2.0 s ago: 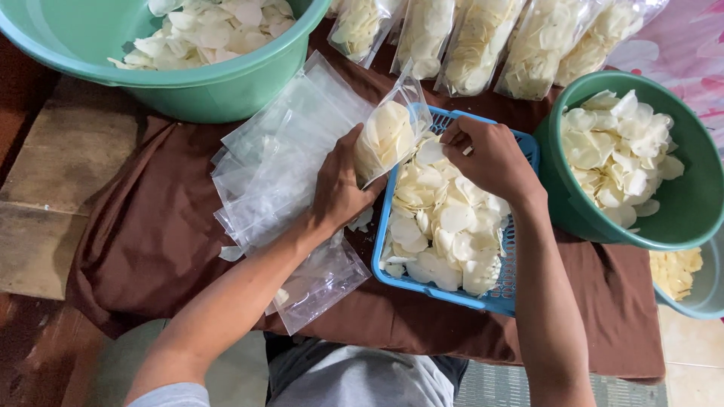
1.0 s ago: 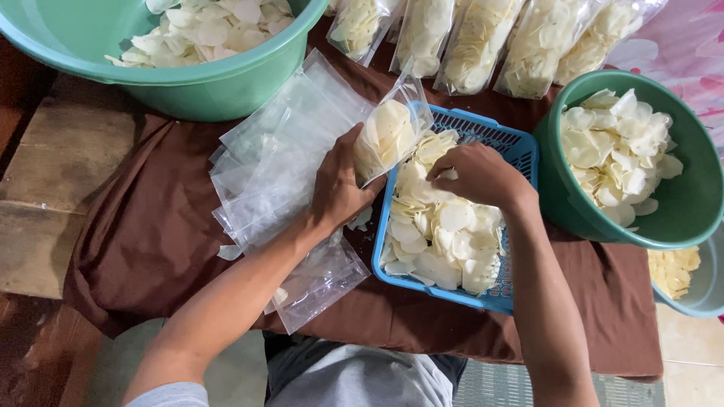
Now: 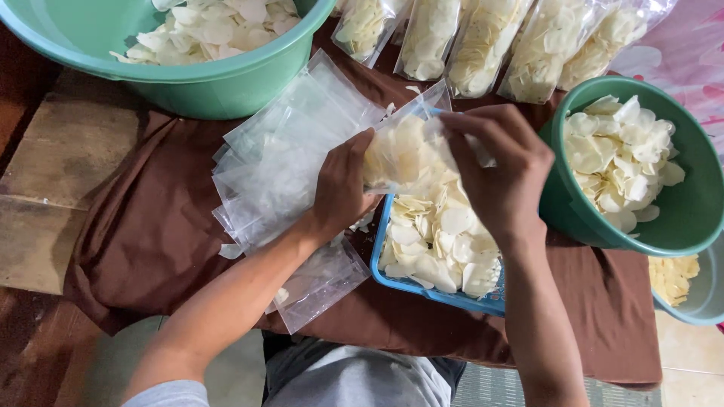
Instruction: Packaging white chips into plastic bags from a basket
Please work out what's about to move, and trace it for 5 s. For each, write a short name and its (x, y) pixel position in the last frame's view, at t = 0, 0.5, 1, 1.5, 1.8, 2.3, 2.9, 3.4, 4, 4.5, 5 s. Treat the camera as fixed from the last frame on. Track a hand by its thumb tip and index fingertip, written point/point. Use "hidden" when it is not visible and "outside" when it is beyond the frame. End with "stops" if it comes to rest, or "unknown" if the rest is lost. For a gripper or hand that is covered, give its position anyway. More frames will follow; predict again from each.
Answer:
clear plastic bag full of chips: (405, 150) (408, 151) (405, 155) (407, 156) (404, 156) (406, 156) (375, 119) (398, 127) (567, 32) (547, 53) (547, 53)
clear plastic zip bag: hidden hidden hidden hidden hidden hidden hidden hidden hidden (295, 136) (308, 143)
left hand: (384, 179)/(373, 130) (384, 180)/(377, 131) (383, 176)/(377, 132) (383, 177)/(378, 131) (383, 180)/(377, 133) (384, 181)/(380, 131) (389, 164)/(357, 125) (401, 171)/(357, 113) (378, 160)/(350, 119) (309, 122)/(291, 93) (221, 82)/(228, 63)
right hand: (451, 129)/(444, 122) (444, 118)/(463, 112) (445, 144)/(437, 141) (444, 144)/(445, 144) (427, 151)/(428, 168) (426, 150)/(433, 167) (456, 122)/(449, 93) (375, 166)/(413, 90) (541, 39)/(601, 35) (438, 105)/(421, 63) (292, 199)/(296, 157)

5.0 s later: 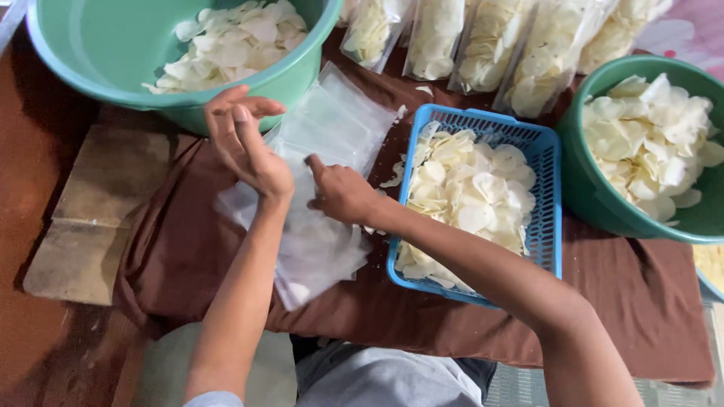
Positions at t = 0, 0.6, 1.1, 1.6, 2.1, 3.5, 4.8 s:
clear plastic zip bag: (322, 153) (413, 107) (370, 113) (398, 139) (392, 96) (447, 171) (342, 122)
left hand: (237, 105)/(243, 87) (406, 140)/(359, 94) (388, 152)/(378, 126) (403, 160)/(404, 152) (412, 149)/(413, 144) (434, 155)/(462, 129) (345, 160)/(346, 98)
right hand: (312, 207)/(314, 166) (430, 143)/(424, 136) (441, 149)/(442, 143) (426, 150)/(438, 150) (442, 145)/(441, 138) (412, 168)/(406, 146) (487, 323)/(463, 265)

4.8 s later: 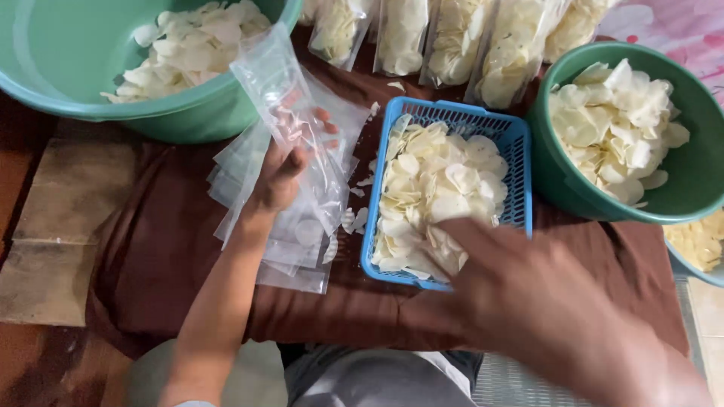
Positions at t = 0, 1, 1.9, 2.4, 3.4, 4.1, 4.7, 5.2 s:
clear plastic zip bag: (292, 119) (351, 144) (363, 150) (365, 156) (364, 155) (362, 159) (346, 144) (363, 130)
white chip: hidden hidden hidden (418, 181) (450, 110) (369, 172) (341, 151) (313, 132)
left hand: (303, 158)/(303, 95) (378, 218)/(326, 103) (379, 221)/(321, 115) (381, 217)/(328, 118) (388, 211)/(329, 122) (393, 208)/(332, 122) (380, 184)/(315, 127) (363, 172)/(356, 179)
right hand: (455, 314)/(427, 257) (415, 141)/(417, 132) (417, 156)/(409, 148) (411, 197)/(396, 167) (444, 109)/(453, 125) (405, 152)/(412, 118) (384, 172)/(387, 153) (420, 150)/(393, 123)

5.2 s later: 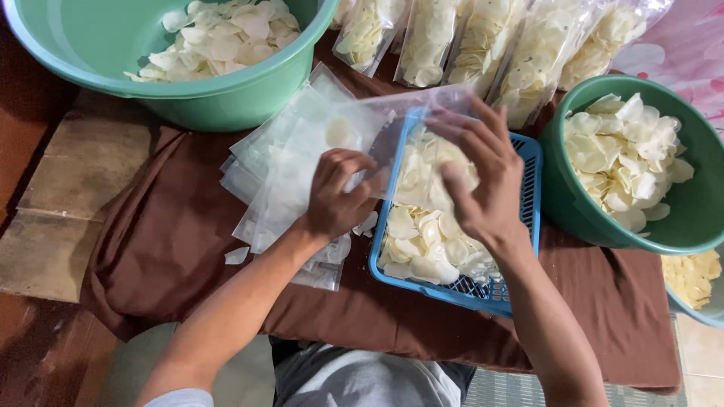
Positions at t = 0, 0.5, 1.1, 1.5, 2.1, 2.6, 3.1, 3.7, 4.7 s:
clear plastic zip bag: (390, 136) (381, 149) (385, 155) (380, 149) (382, 157) (384, 154) stops
white chip: hidden hidden hidden hidden hidden hidden (459, 128) (354, 179) hidden
left hand: (382, 177)/(375, 183) (397, 194)/(345, 114) (390, 177)/(359, 124) (387, 192)/(350, 124) (390, 204)/(358, 131) (390, 200)/(359, 131) (398, 190)/(359, 130) stops
right hand: (450, 160)/(423, 132) (441, 171)/(420, 168) (419, 179)/(429, 144) (434, 210)/(443, 159) (458, 164)/(445, 141) (451, 185)/(448, 167) (460, 133)/(498, 103) (443, 173)/(445, 151) (452, 157)/(459, 142)

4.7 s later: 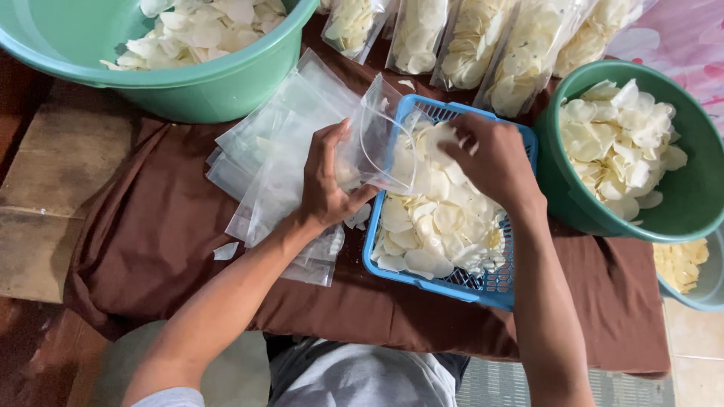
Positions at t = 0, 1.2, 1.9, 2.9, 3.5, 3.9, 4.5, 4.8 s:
small bunch of white chips: hidden hidden hidden (471, 110) (354, 178) stops
right hand: (448, 147)/(454, 132) (430, 149)/(432, 150) (450, 142)/(452, 122) (479, 118)/(487, 140) (447, 149)/(446, 145) (425, 177)/(428, 159) (448, 144)/(441, 139) (456, 130)/(456, 121)

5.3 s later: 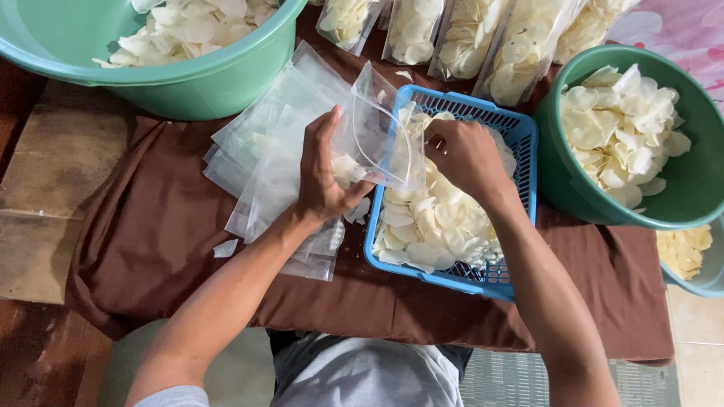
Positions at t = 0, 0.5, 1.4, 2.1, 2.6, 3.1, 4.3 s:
clear plastic zip bag: (377, 133) (377, 133) (379, 137) (370, 133) (397, 122) (367, 117) (371, 124)
small bunch of white chips: hidden hidden (460, 128) (349, 162) (360, 152) (347, 154) (353, 157)
right hand: (428, 151)/(427, 140) (418, 165)/(423, 156) (478, 114)/(492, 114) (413, 172)/(411, 146) (432, 153)/(437, 146) (399, 234)/(402, 180) (451, 132)/(452, 126)

